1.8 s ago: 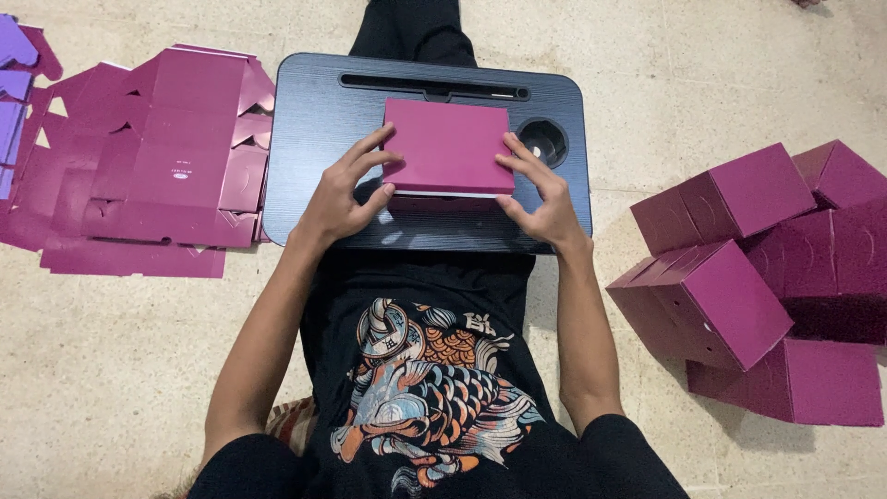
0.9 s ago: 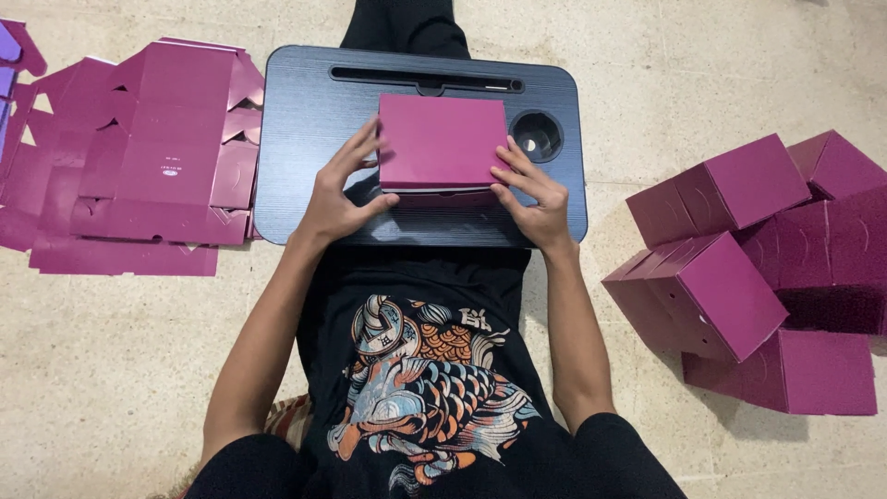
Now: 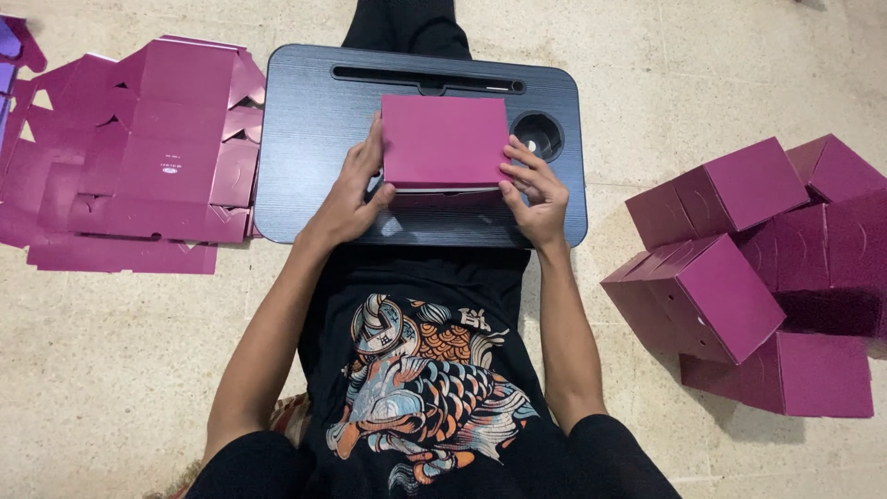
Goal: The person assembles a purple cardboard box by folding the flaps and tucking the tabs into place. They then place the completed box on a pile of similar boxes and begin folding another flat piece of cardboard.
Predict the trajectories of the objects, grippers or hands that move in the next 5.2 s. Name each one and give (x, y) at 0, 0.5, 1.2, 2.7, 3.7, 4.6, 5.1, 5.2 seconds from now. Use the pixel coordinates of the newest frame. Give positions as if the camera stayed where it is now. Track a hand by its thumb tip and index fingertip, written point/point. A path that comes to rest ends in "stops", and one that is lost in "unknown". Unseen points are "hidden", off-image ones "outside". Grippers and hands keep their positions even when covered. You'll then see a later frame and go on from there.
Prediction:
purple cardboard box: (443, 147) (446, 150) (448, 150) (451, 148) (468, 143) stops
left hand: (394, 185)/(377, 120) (406, 199)/(409, 156) (421, 197)/(414, 135) (440, 198)/(428, 146) (449, 200)/(442, 156) (421, 168)/(395, 116) (406, 168)/(391, 138) (403, 170)/(393, 147)
right hand: (498, 182)/(500, 165) (504, 181)/(502, 171) (515, 168)/(514, 129) (521, 167)/(519, 126) (532, 165)/(535, 121) (536, 169)/(535, 126) (528, 167)/(527, 132) (526, 167)/(526, 131)

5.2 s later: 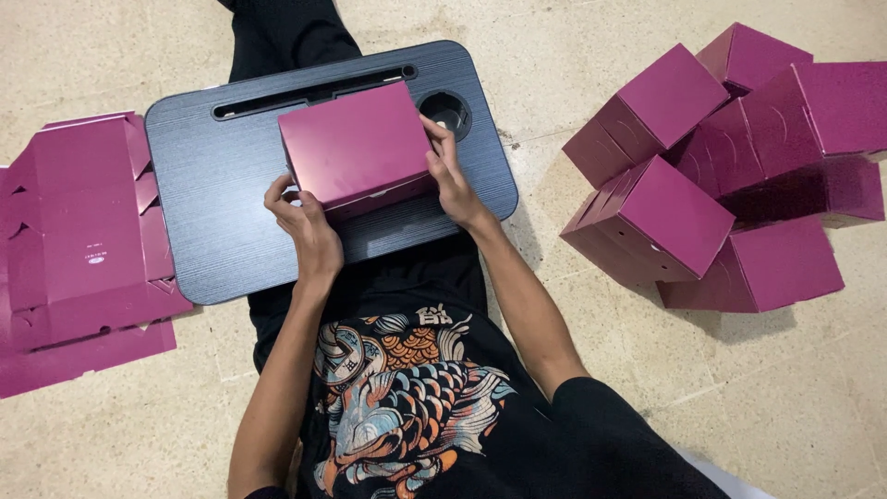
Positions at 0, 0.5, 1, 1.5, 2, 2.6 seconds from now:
purple cardboard box: (358, 148) (359, 151) (359, 147) (369, 138) (537, 117) (650, 189)
left hand: (301, 197)/(288, 176) (293, 198)/(299, 173) (308, 194)/(309, 186) (329, 179)/(315, 170) (463, 164)/(460, 138) (561, 224)/(578, 171)
right hand: (428, 155)/(419, 117) (432, 152)/(421, 117) (430, 154)/(423, 117) (440, 152)/(432, 116) (618, 173)/(627, 126) (663, 277)/(710, 237)

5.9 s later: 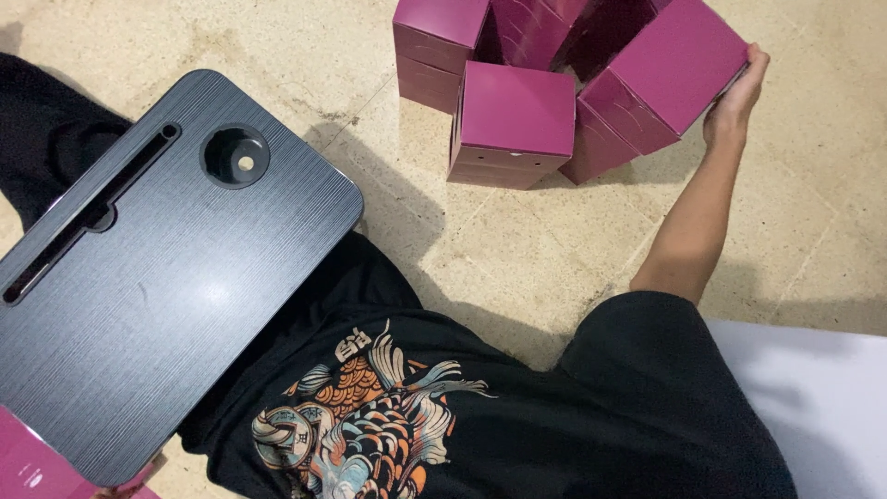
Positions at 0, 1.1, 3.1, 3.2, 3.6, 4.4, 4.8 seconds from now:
purple cardboard box: (671, 76) (643, 88) stops
flat purple and white cardboard blank: (28, 464) (25, 479) hidden hidden outside (198, 390) (234, 360)
right hand: (757, 47)/(727, 54) (819, 77)/(822, 53) (230, 319)/(166, 195) (229, 289)/(182, 174) (174, 263)/(146, 232) (235, 331)/(206, 303) (220, 256)/(219, 260)

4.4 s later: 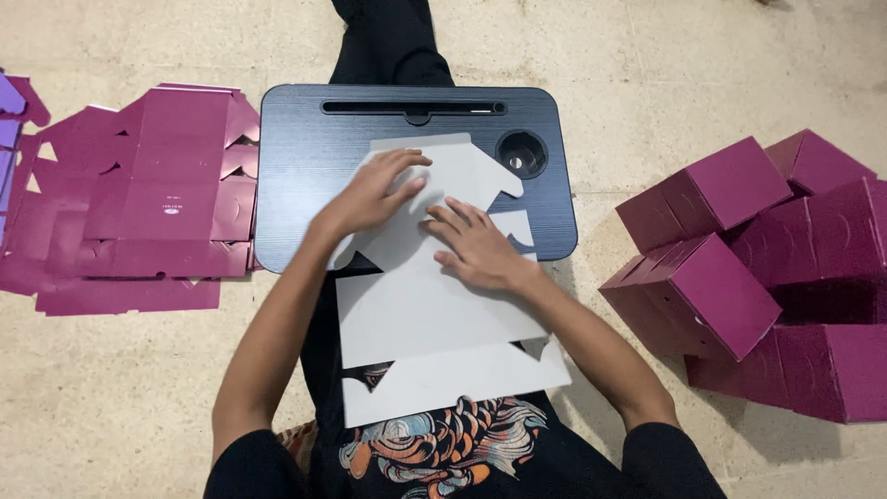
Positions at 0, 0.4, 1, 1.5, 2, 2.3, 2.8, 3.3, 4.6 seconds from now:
left hand: (425, 187)/(432, 168) (434, 198)/(437, 172) (432, 200)/(432, 160) (432, 200)/(430, 162) (432, 198)/(422, 164) (421, 187)/(398, 154) (422, 189)/(397, 154) (426, 197)/(404, 152) (459, 174)/(451, 145)
right hand: (432, 258)/(420, 223) (450, 203)/(447, 206) (429, 167)/(431, 135) (432, 167)/(430, 140) (432, 166)/(430, 160) (435, 166)/(440, 157) (459, 166)/(469, 158) (412, 167)/(410, 153) (469, 162)/(467, 154)

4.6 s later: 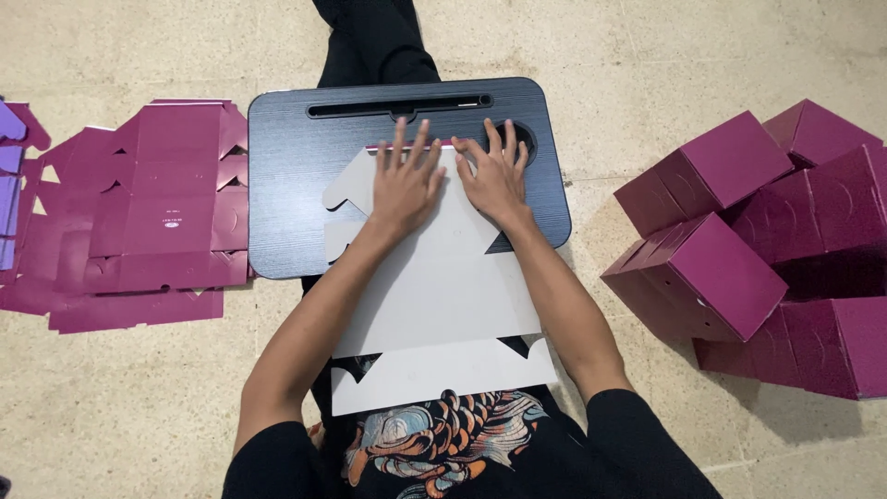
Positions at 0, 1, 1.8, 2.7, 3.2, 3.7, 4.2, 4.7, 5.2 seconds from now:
left hand: (447, 170)/(439, 142) (374, 168)/(379, 148) (373, 167)/(375, 145) (373, 171)/(375, 145) (372, 170)/(373, 145) (373, 174)/(372, 144) (395, 191)/(402, 169) (429, 204)/(416, 177) (454, 220)/(465, 180)
right hand: (457, 157)/(456, 150) (411, 165)/(428, 141) (442, 158)/(439, 142) (381, 165)/(379, 136) (448, 151)/(446, 138) (480, 158)/(479, 146) (477, 162)/(480, 151) (471, 171)/(476, 145) (488, 152)/(485, 136)

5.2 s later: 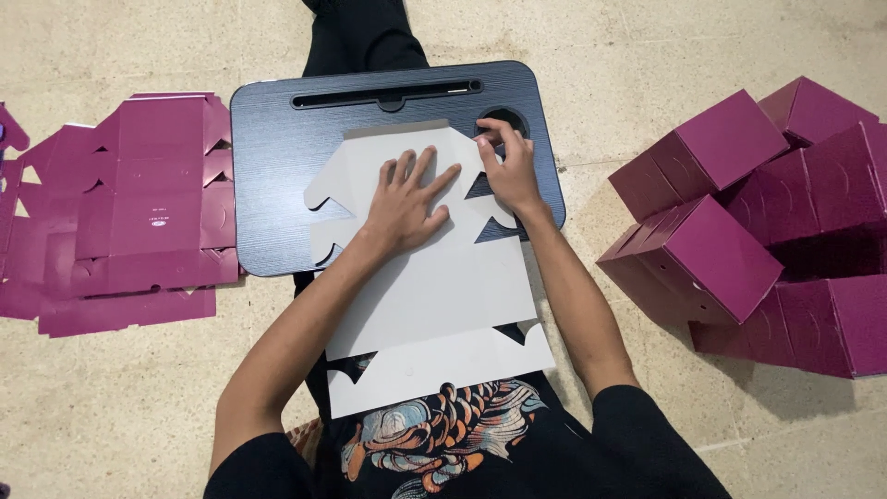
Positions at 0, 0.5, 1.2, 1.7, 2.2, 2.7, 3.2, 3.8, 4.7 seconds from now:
left hand: (446, 210)/(456, 169) (441, 201)/(449, 164) (441, 188)/(449, 156) (427, 158)/(427, 140) (416, 171)/(432, 158) (415, 172)/(437, 147) (417, 170)/(434, 146) (416, 165)/(427, 156) (414, 164)/(429, 153)
right hand: (479, 139)/(476, 123) (492, 130)/(484, 122) (478, 145)/(458, 137) (447, 173)/(445, 160) (450, 158)/(462, 123) (448, 121)/(479, 86) (446, 114)/(479, 74) (446, 169)/(469, 105) (439, 174)/(466, 112)

